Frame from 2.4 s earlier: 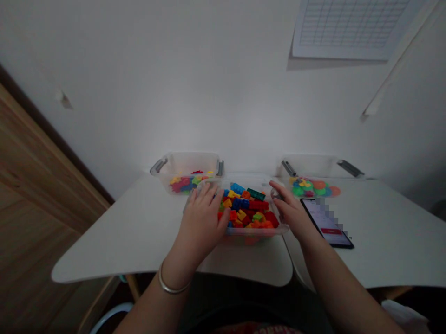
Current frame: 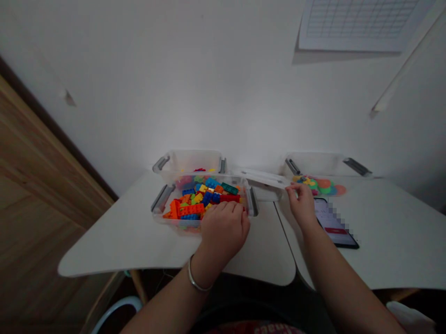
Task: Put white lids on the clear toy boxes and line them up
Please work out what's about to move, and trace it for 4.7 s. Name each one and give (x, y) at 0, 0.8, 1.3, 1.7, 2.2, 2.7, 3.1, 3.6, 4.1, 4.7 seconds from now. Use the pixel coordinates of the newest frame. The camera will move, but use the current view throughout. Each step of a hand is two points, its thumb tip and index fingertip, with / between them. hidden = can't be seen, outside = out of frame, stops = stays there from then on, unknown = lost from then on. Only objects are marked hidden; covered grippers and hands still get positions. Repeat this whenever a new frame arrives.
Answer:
clear box of building bricks: (203, 203) (222, 209) (222, 215) (222, 215) (222, 215) (234, 229) (248, 230) stops
white lid with gray handle: (261, 179) (246, 169) (239, 189) (250, 174) (235, 187) (235, 197) (250, 197) stops
left hand: (242, 213)/(242, 213) (220, 202)/(219, 177) (186, 192)/(189, 188) (186, 184)/(173, 167) (188, 189)/(184, 175) (204, 197)/(202, 186) (224, 209)/(224, 194) (211, 204)/(218, 193) (212, 199)/(205, 181) (210, 201)/(203, 180)
right hand: (288, 188)/(290, 190) (295, 194)/(298, 197) (276, 205)/(286, 191) (291, 191)/(290, 189) (277, 191)/(273, 182) (277, 197)/(276, 186) (288, 198)/(286, 186) (289, 200)/(283, 188) (289, 195)/(286, 185) (288, 195)/(287, 180)

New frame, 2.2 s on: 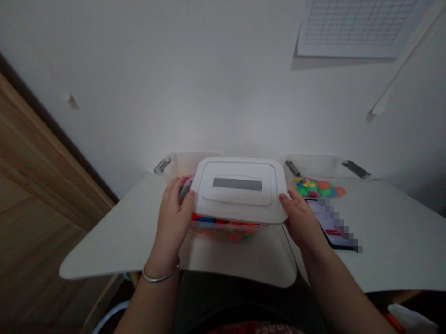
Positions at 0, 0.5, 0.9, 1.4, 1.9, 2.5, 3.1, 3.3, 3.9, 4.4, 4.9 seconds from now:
clear box of building bricks: (224, 224) (236, 230) (250, 231) (248, 233) (248, 233) (248, 233) (248, 234) (248, 235) (246, 230) (203, 227) (195, 228)
white lid with gray handle: (238, 188) (238, 198) (253, 199) (252, 200) (252, 200) (252, 200) (253, 201) (252, 201) (248, 198) (217, 197) (212, 198)
left hand: (191, 191)/(187, 177) (206, 199)/(205, 188) (226, 210)/(226, 195) (213, 206)/(220, 194) (214, 200)/(207, 183) (212, 202)/(205, 182) (225, 203)/(218, 181) (229, 203)/(219, 181) (238, 203)/(232, 192) (249, 207)/(247, 193) (238, 207)/(239, 195)
right hand: (278, 193)/(274, 184) (277, 198)/(276, 188) (289, 200)/(286, 187) (289, 201)/(283, 189) (289, 196)/(286, 186) (289, 196)/(288, 182) (287, 201)/(282, 185) (285, 202)/(281, 185) (285, 198)/(284, 184) (256, 199)/(254, 188) (267, 199)/(263, 192)

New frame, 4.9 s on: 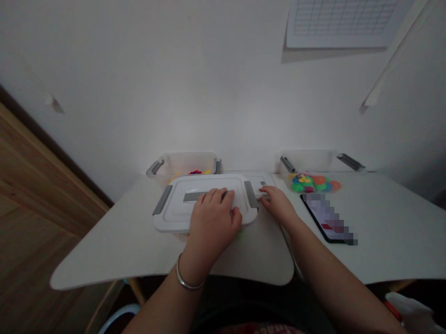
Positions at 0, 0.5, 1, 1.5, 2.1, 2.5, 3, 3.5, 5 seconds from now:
clear box of building bricks: (188, 232) (187, 234) (187, 234) (212, 230) (230, 230) (255, 217) (258, 198) (256, 196) (250, 192)
clear box of flat colorful pieces: (187, 166) (187, 166) (187, 166) (187, 166) (187, 166) (187, 166) (187, 166) (187, 166) (178, 191)
white lid with gray handle: (206, 199) (206, 200) (206, 200) (207, 200) (232, 220) (258, 207) (261, 189) (260, 187) (248, 178)
white lid with gray handle: (254, 182) (254, 182) (257, 176) (234, 175) (236, 187) (263, 178) (262, 166) (264, 166) (254, 160)
white lid with gray handle: hidden hidden (255, 181) (229, 183) (225, 213) (258, 198) (262, 183) (262, 182) (249, 171)
left hand: (233, 208)/(234, 195) (234, 208)/(234, 195) (232, 213)/(234, 201) (165, 203)/(159, 184) (201, 208)/(196, 188) (247, 211)/(237, 192) (243, 193)/(240, 178) (238, 189)/(239, 177) (209, 197)/(207, 198)
right hand: (263, 198)/(259, 190) (263, 199)/(263, 201) (271, 191)/(274, 193) (264, 200)/(266, 203) (267, 215)/(267, 217) (271, 209)/(274, 199) (270, 193)/(272, 182) (271, 193)/(272, 182) (270, 168)/(269, 171)

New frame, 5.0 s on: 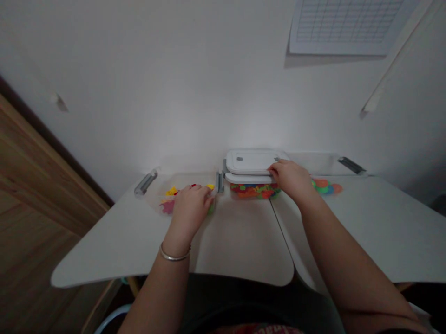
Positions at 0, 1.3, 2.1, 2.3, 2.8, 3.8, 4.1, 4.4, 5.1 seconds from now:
clear box of flat colorful pieces: (183, 190) (222, 217) (227, 218) (227, 218) (227, 218) (227, 218) (227, 218) (229, 237) (245, 255)
white lid with gray handle: (258, 161) (258, 161) (255, 158) (255, 154) (245, 165) (233, 179) (229, 191) (229, 197) (248, 215)
left hand: (211, 197)/(209, 198) (271, 245)/(265, 238) (254, 197)/(246, 178) (252, 191)/(244, 173) (205, 170)/(207, 151) (189, 184)/(179, 168) (186, 187)/(178, 173) (186, 190)/(191, 187) (199, 203)/(203, 201)
right hand: (272, 170)/(270, 173) (262, 169)/(262, 171) (263, 164)/(261, 167) (269, 155)/(266, 157) (270, 179)/(268, 183) (282, 200)/(294, 178) (274, 209)/(276, 196) (276, 211)/(277, 208) (294, 212)/(301, 223)

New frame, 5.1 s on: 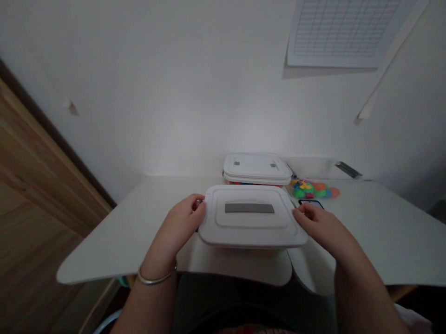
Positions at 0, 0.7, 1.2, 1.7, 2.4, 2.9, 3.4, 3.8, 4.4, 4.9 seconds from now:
clear box of flat colorful pieces: (247, 250) (246, 251) (246, 251) (246, 251) (245, 252) (188, 239) (170, 227) (170, 212) (181, 190) (185, 184)
white lid with gray handle: (250, 212) (250, 213) (249, 213) (249, 213) (245, 214) (204, 207) (185, 198) (180, 186) (187, 170) (191, 165)
left hand: (205, 202)/(208, 200) (206, 207)/(207, 193) (205, 210)/(207, 188) (213, 206)/(215, 189) (227, 212)/(220, 195) (249, 221)/(248, 206) (214, 207)/(219, 201) (208, 193)/(212, 189) (211, 175)/(215, 173) (214, 169)/(218, 168)
right hand: (292, 210)/(299, 221) (287, 208)/(280, 194) (288, 210)/(281, 189) (286, 213)/(277, 190) (266, 212)/(265, 193) (251, 211)/(244, 194) (261, 191)/(259, 175) stops

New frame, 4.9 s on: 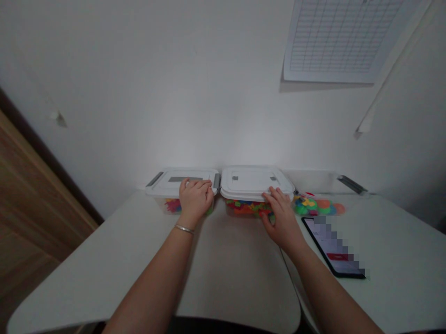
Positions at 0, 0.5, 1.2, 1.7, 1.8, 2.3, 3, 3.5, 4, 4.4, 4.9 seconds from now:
clear box of toy balls and rings: (321, 195) (321, 195) (324, 195) (361, 197) (365, 202) (306, 244) (249, 241) stops
white lid with gray handle: (255, 180) (255, 180) (255, 180) (255, 180) (255, 180) (255, 180) (255, 180) (255, 180) (255, 180) (272, 188) (262, 229)
left hand: (210, 187)/(215, 185) (222, 215)/(219, 196) (224, 228)/(228, 210) (226, 230)/(228, 209) (227, 229)/(228, 209) (223, 216)/(229, 210) (205, 207)/(217, 206) (204, 211)/(214, 207) (203, 213)/(214, 208) (204, 212)/(215, 208) (195, 222)/(190, 203)
right hand: (265, 212)/(262, 194) (304, 212)/(307, 196) (310, 200)/(308, 198) (337, 207)/(338, 205) (338, 215)/(338, 215) (269, 264)/(260, 267) (211, 266)/(205, 267) (282, 206)/(278, 196) (293, 204)/(290, 199) (305, 201)/(311, 204) (320, 263)/(338, 273)

